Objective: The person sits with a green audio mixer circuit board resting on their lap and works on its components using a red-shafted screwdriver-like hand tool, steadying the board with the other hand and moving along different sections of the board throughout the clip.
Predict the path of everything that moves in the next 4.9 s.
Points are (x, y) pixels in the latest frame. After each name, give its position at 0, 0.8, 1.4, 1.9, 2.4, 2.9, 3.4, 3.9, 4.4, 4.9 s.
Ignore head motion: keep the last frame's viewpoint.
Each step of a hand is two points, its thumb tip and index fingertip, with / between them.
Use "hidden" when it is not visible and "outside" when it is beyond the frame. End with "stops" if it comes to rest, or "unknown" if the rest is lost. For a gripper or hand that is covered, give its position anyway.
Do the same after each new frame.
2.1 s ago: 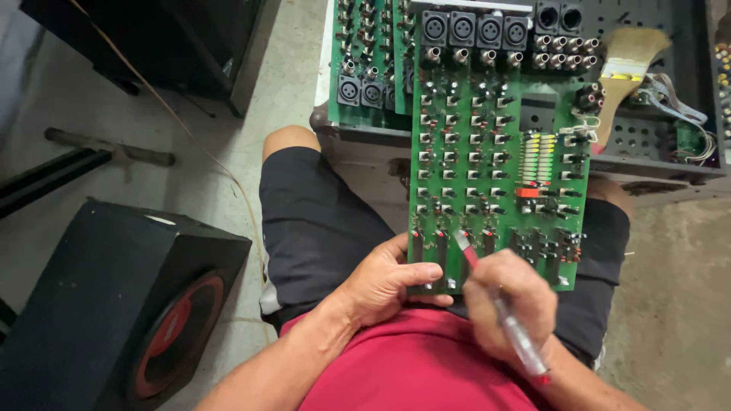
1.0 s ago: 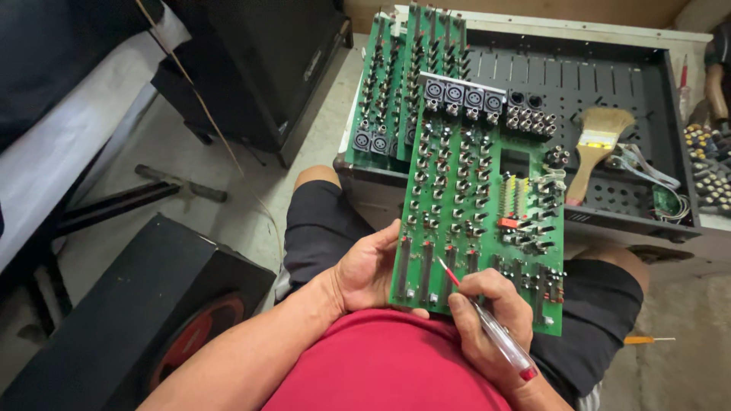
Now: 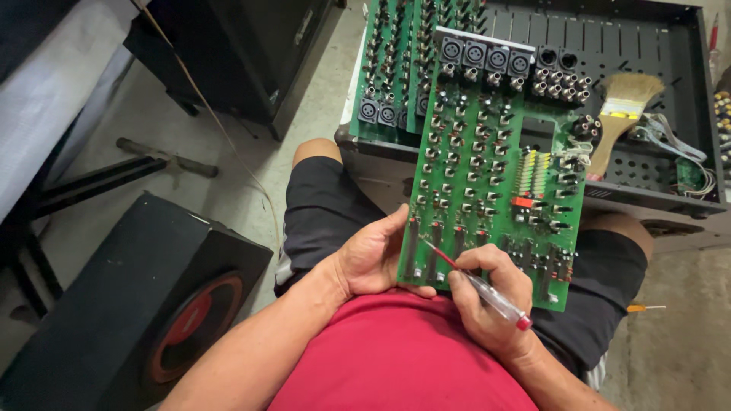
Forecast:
green mixer circuit board with LED meter: (499, 168) (507, 168) (511, 166) (513, 168) (519, 168) (526, 170) (530, 176) (538, 177) stops
red-shafted screwdriver with clear handle: (477, 284) (487, 280) (490, 278) (494, 278) (494, 281) (501, 282) (507, 284) (511, 285) (554, 295) (515, 259)
left hand: (404, 201)/(448, 222) (411, 205)/(452, 226) (414, 207)/(454, 226) (417, 209)/(455, 228) (431, 233)/(450, 234) (439, 231)/(457, 239) (442, 268)/(461, 243) (449, 294)/(472, 244) (457, 264)/(458, 216) (463, 233)/(451, 247)
right hand: (457, 271)/(465, 265) (464, 269)/(469, 260) (472, 269)/(475, 259) (475, 269)/(480, 258) (474, 272)/(479, 261) (481, 274)/(487, 263) (487, 274)/(493, 265) (490, 273)/(496, 264) (519, 277)/(516, 282) (497, 252)/(486, 236)

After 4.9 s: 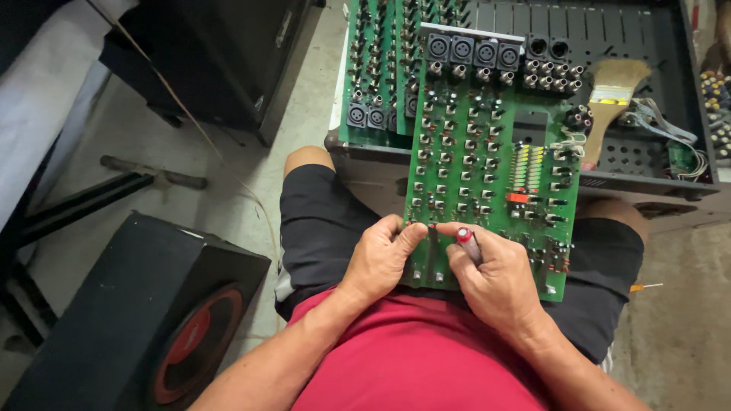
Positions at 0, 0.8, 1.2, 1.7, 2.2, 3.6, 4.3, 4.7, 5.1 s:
red-shafted screwdriver with clear handle: (472, 250) (444, 262) (454, 264) (465, 226) (465, 224) (475, 244) (529, 223) (486, 235) (503, 240)
left hand: (423, 228)/(414, 242) (413, 221)/(411, 248) (420, 228)/(416, 246) (419, 258)/(425, 233) (418, 274)/(426, 228) (414, 241)/(428, 235) stops
right hand: (454, 245)/(442, 229) (430, 286)/(439, 263) (435, 285)/(444, 261) (442, 241)/(462, 223) (440, 229)/(458, 215) (462, 252)/(448, 242) (500, 225)/(493, 214) (445, 256)/(484, 200) (470, 242)/(489, 211)

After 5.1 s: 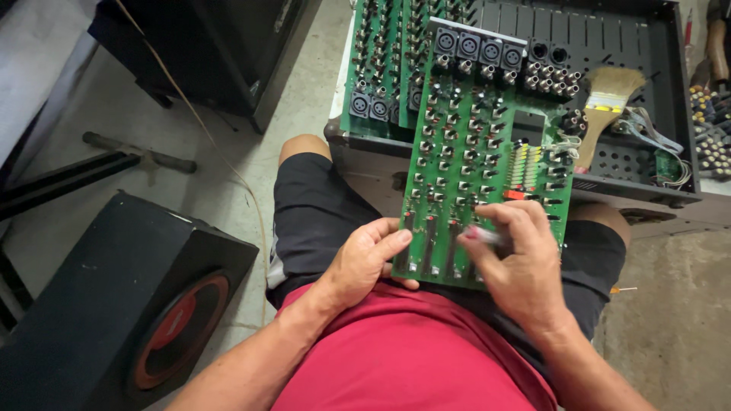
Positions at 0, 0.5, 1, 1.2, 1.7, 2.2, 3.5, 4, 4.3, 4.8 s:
red-shafted screwdriver with clear handle: (495, 239) (495, 244) (496, 255) (489, 257) (523, 246) (479, 304) (494, 298) (504, 309) (503, 315) (465, 314)
left hand: (404, 233)/(419, 230) (413, 255)/(421, 228) (415, 255)/(423, 230) (414, 254)/(422, 229) (420, 246)/(422, 228) (437, 249)/(435, 229) (418, 241)/(440, 242) (418, 259)/(430, 233) (419, 272)/(430, 231) (433, 261)/(436, 238)
right hand: (462, 240)/(482, 209) (470, 242)/(464, 226) (474, 263)/(464, 248) (470, 262)/(463, 248) (486, 233)/(490, 222) (452, 295)/(459, 249) (462, 297)/(492, 231) (473, 295)/(490, 249) (474, 295)/(484, 275) (442, 298)/(449, 274)

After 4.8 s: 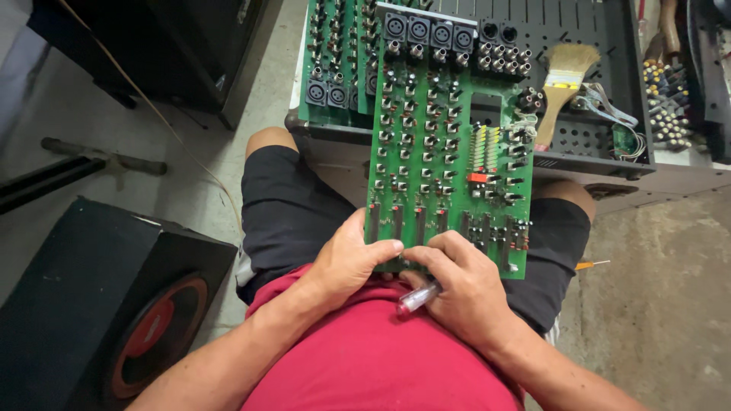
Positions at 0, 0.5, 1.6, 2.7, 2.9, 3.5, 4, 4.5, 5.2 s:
green mixer circuit board with LED meter: (452, 145) (451, 148) (454, 150) (453, 150) (450, 149) (451, 148) (450, 149) (439, 147) (425, 156)
red-shafted screwdriver with clear handle: (429, 291) (468, 289) (487, 295) (508, 302) (517, 294) (541, 278) (537, 297) (616, 265) (595, 276)
left hand: (397, 241)/(400, 218) (389, 233)/(401, 220) (389, 241)/(393, 220) (386, 234)/(398, 219) (385, 233)/(397, 218) (383, 231)/(396, 217) (382, 231)/(394, 219) (366, 223)/(378, 216) (348, 218)/(371, 232)
right hand: (406, 277)/(411, 253) (434, 272)/(449, 241) (460, 281)/(468, 260) (481, 281)/(489, 263) (485, 280)/(501, 243) (499, 283)/(516, 218) (502, 279)/(510, 262) (636, 243)/(582, 246) (585, 271)/(580, 261)

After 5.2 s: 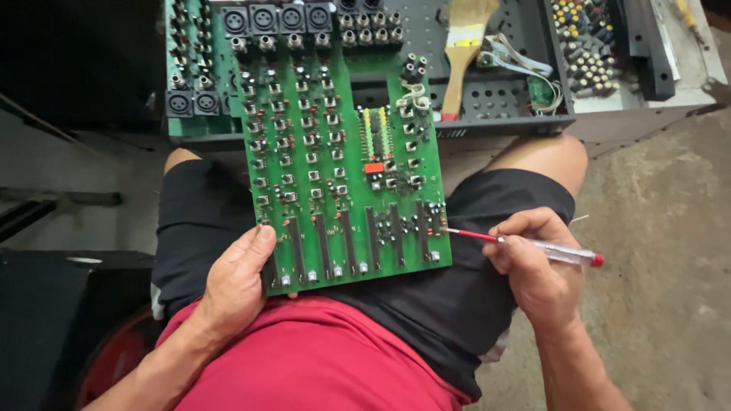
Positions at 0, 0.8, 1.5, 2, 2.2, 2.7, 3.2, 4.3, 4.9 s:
red-shafted screwdriver with clear handle: (527, 245) (511, 231) (495, 233) (491, 237) (486, 237) (502, 224) (494, 217) (480, 248) (474, 243)
left hand: (265, 227)/(297, 236) (417, 274)/(423, 224) (408, 270)/(412, 219) (395, 264)/(394, 259) (392, 265)/(391, 262) (398, 261)/(410, 233) (397, 258)/(419, 217) stops
right hand: (516, 241)/(510, 231) (495, 224)/(497, 224) (474, 226)/(478, 228) (470, 230)/(474, 231) (465, 230)/(470, 231) (487, 214)/(487, 220) (478, 207)/(479, 213) (460, 235)/(466, 235) (456, 229)/(462, 233)

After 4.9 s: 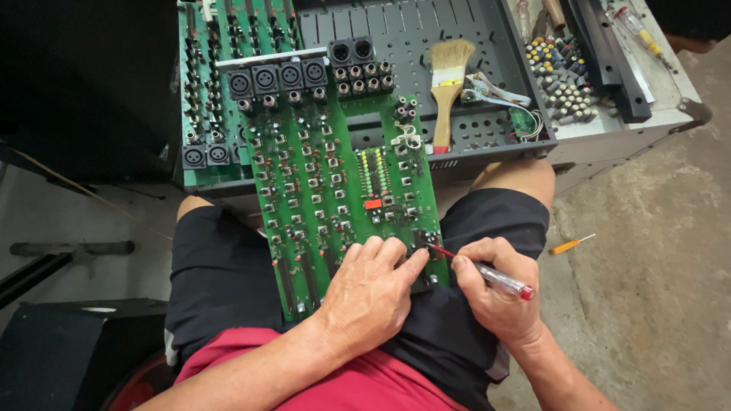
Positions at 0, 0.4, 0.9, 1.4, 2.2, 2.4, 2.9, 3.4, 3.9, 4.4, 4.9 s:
red-shafted screwdriver with clear handle: (481, 269) (505, 259) (511, 262) (509, 265) (497, 289) (493, 290) (512, 277) (508, 257) (502, 254) (507, 255) (509, 265)
left hand: (403, 289)/(424, 251) (405, 288)/(424, 242) (404, 289)/(423, 265) stops
right hand: (462, 256)/(468, 260) (490, 248)/(493, 253) (494, 249)/(498, 256) (489, 257)/(496, 257) (477, 280)/(483, 274) (473, 279)/(479, 274) (487, 269)/(493, 261) (489, 246)/(489, 249) (482, 244)/(484, 248) (487, 243)/(489, 249) (489, 254)/(493, 258)

